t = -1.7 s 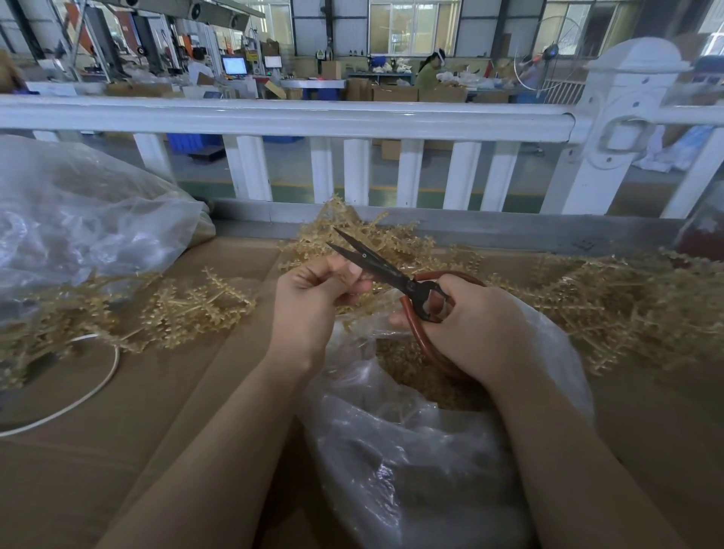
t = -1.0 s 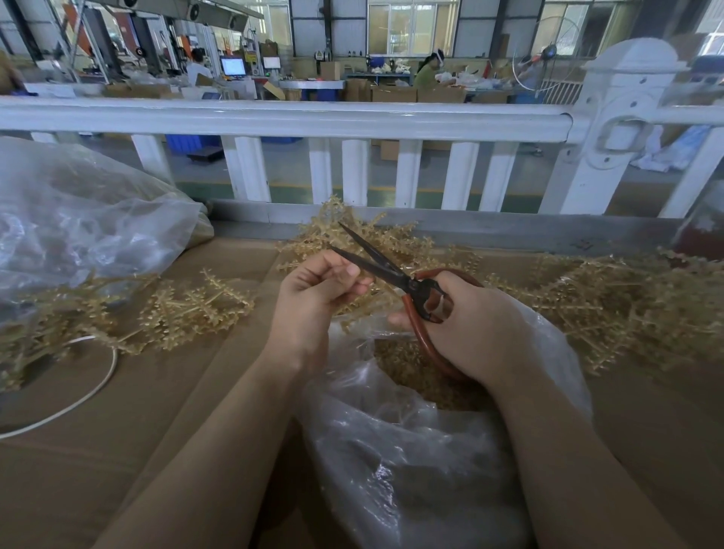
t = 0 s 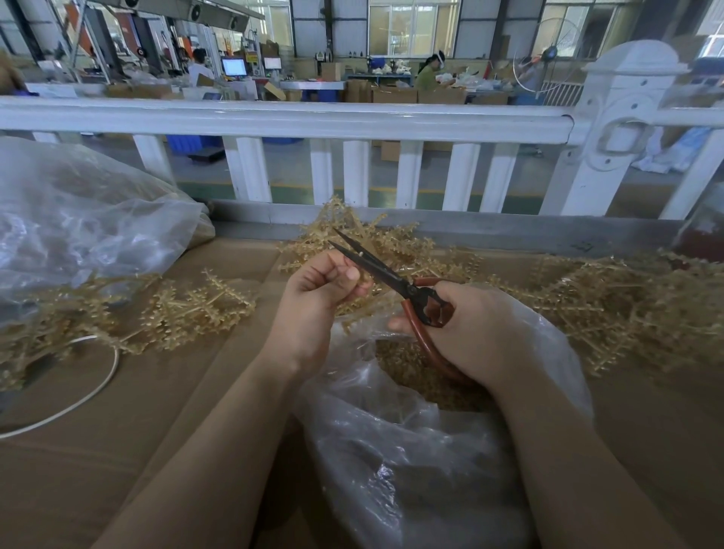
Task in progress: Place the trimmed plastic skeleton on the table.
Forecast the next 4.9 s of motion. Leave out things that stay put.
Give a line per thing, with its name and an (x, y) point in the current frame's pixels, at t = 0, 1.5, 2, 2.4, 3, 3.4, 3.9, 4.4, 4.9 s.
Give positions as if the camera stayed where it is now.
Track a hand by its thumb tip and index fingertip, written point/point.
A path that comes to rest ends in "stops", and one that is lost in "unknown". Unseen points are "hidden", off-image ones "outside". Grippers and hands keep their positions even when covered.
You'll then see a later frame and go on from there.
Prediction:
gold plastic branch skeleton: (369, 291) (391, 297) (381, 299) (377, 297) (361, 292) (364, 290) (366, 290) (369, 288) (372, 288)
left hand: (356, 277)/(355, 278) (398, 288)/(390, 285) (378, 284)/(383, 298) (378, 280)/(377, 291) (350, 267)/(352, 267) (352, 270)/(360, 275) (354, 267)/(359, 268) (362, 272)/(366, 278) (367, 273)/(369, 275)
right hand: (389, 316)/(424, 320) (392, 305)/(397, 292) (391, 309)/(398, 314) (381, 314)/(401, 311) (377, 321)/(404, 298) (386, 320)/(419, 313) (388, 318)/(419, 309) (388, 315)/(412, 298) (386, 312)/(412, 295)

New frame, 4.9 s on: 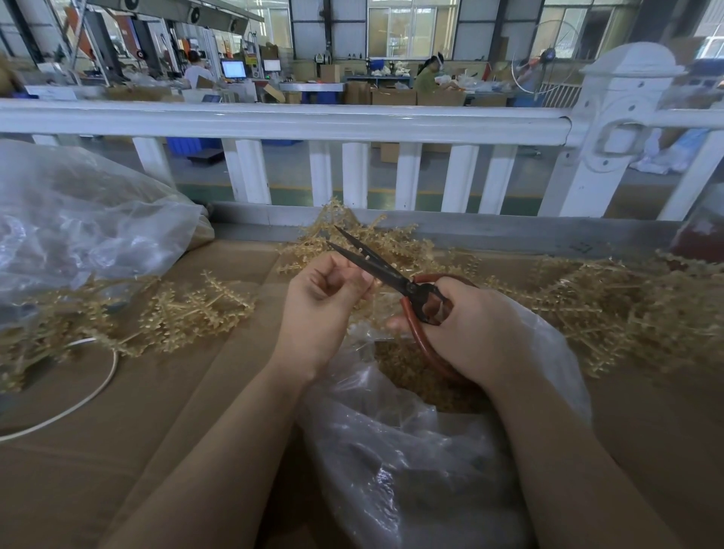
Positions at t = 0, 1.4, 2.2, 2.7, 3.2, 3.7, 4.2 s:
red-handled scissors: (409, 289) (408, 290) (445, 263) (436, 270) (418, 283) (413, 289) (430, 271)
gold plastic branch skeleton: (371, 290) (372, 293) (366, 272) (205, 303) stops
gold plastic branch skeleton: hidden hidden hidden hidden hidden (335, 290) (352, 267)
left hand: (366, 275)/(368, 277) (366, 271)/(371, 261) (318, 258)/(317, 258) (155, 274)/(146, 269) (328, 274)/(329, 278) (323, 279)/(328, 292) (332, 251)/(348, 264)
right hand: (386, 314)/(411, 296) (385, 320)/(410, 306) (422, 281)/(436, 294) (412, 290)/(430, 300) (397, 306)/(419, 303) (395, 305)/(418, 302) (403, 293)/(429, 296)

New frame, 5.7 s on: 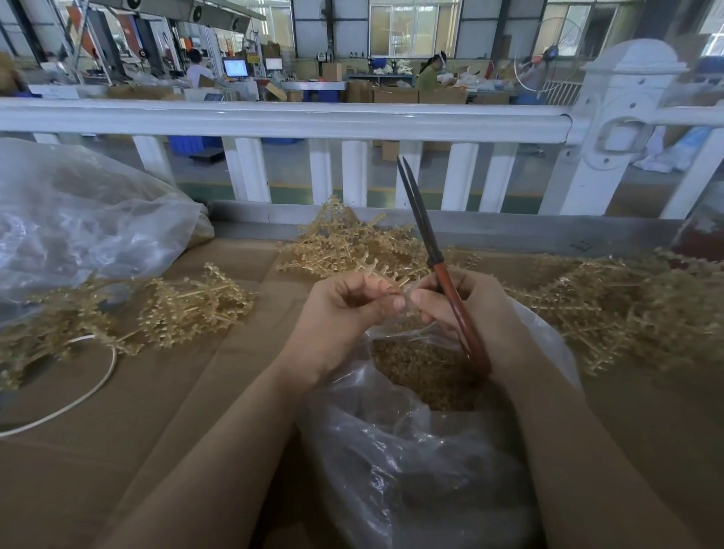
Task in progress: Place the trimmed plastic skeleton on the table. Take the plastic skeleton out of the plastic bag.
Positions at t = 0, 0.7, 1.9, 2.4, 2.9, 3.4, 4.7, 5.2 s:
red-handled scissors: (438, 264) (422, 269) (409, 288) stops
gold plastic branch skeleton: (402, 297) (395, 302) (361, 276) (363, 275) (360, 276) (361, 275) (360, 277) (364, 281)
left hand: (406, 306)/(405, 302) (386, 277)/(373, 297) (359, 271)/(358, 268) (364, 273)/(364, 271) (363, 274)/(361, 273) (370, 276)/(369, 274) (351, 257)/(357, 263) (357, 270)/(364, 281)
right hand: (407, 294)/(410, 295) (396, 303)/(398, 305) (383, 317)/(405, 306) (380, 318)/(411, 314) (381, 320)/(413, 319) (384, 318)/(406, 304) (386, 319)/(416, 319) (387, 317)/(410, 304)

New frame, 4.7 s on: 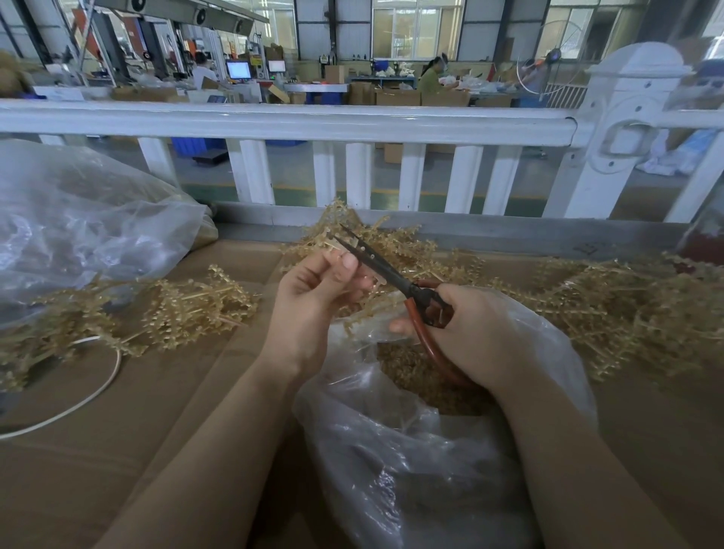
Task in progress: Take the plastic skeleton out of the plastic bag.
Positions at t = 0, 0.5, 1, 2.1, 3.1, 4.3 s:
gold plastic branch skeleton: (364, 280) (369, 284) (368, 284) (369, 288) (373, 291) (394, 290)
left hand: (355, 260)/(362, 266) (362, 272)/(368, 284) (362, 270)/(369, 280) (354, 267)/(359, 280) (370, 276)/(370, 289) (395, 296)/(405, 302)
right hand: (391, 322)/(420, 322) (391, 320)/(414, 307) (390, 319)/(418, 318) (392, 323)/(416, 325) (389, 322)/(419, 316) (394, 305)/(404, 309)

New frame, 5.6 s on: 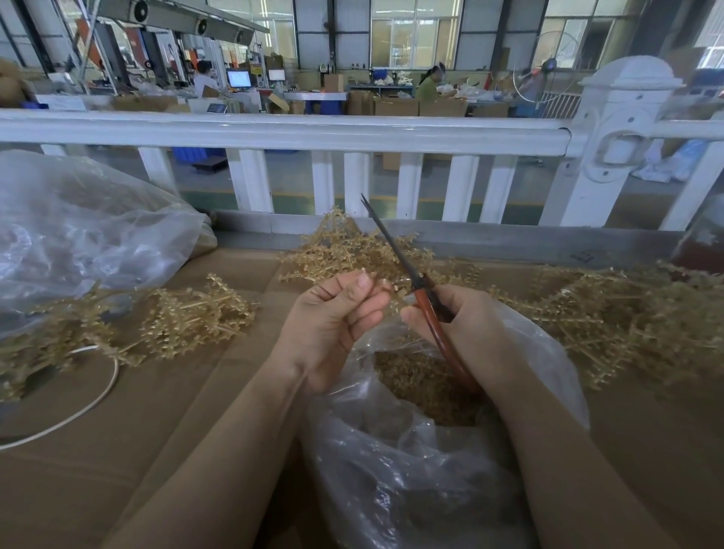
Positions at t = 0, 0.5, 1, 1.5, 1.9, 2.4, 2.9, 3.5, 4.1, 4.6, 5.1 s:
red-handled scissors: (419, 284) (418, 283) (405, 298) stops
gold plastic branch skeleton: (388, 295) (380, 293) (358, 297) (360, 301) stops
left hand: (369, 280)/(377, 277) (361, 277)/(365, 270) (335, 271)/(340, 269) (343, 276)/(348, 270) (345, 275)/(346, 270) (345, 275)/(354, 269) (349, 276)/(356, 276) (349, 273)/(353, 270) (342, 270)/(348, 270) (341, 276)/(351, 275) (347, 273)/(355, 265)
right hand: (396, 309)/(406, 314) (390, 310)/(400, 294) (377, 325)/(402, 301) (380, 323)/(409, 306) (380, 321)/(409, 304) (382, 326)/(409, 307) (393, 315)/(417, 311) (382, 323)/(411, 308) (380, 324)/(416, 314) (386, 318)/(414, 314) (389, 314)/(410, 309)

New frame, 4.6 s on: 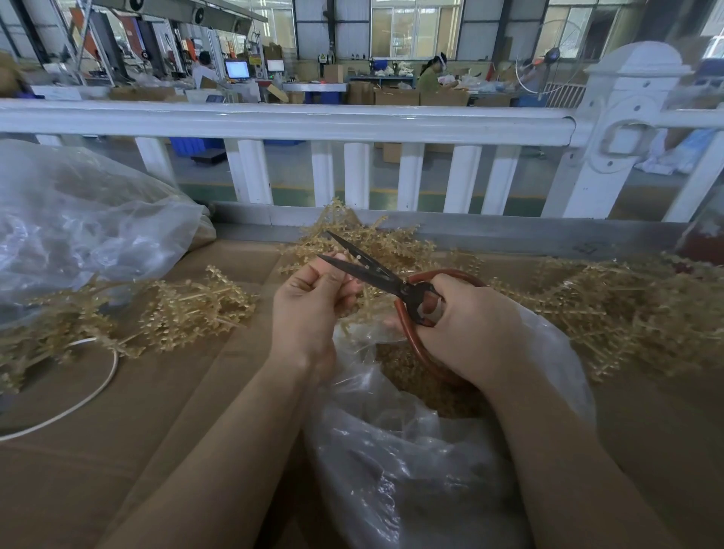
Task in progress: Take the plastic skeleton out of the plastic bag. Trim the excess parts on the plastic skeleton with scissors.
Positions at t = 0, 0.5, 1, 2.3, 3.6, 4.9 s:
red-handled scissors: (405, 291) (407, 289) (405, 289) (406, 289) (404, 289) (434, 260)
gold plastic branch skeleton: (362, 294) (365, 291) (366, 291) (368, 294) (373, 295) (408, 308)
left hand: (342, 268)/(352, 267) (348, 264)/(356, 257) (349, 266)/(350, 263) (362, 273)/(366, 275) (359, 268)/(369, 273) (402, 326)/(406, 313)
right hand: (387, 310)/(416, 306) (390, 306)/(411, 301) (381, 315)/(412, 316) (384, 314)/(407, 305) (389, 312)/(407, 315) (405, 294)/(411, 297)

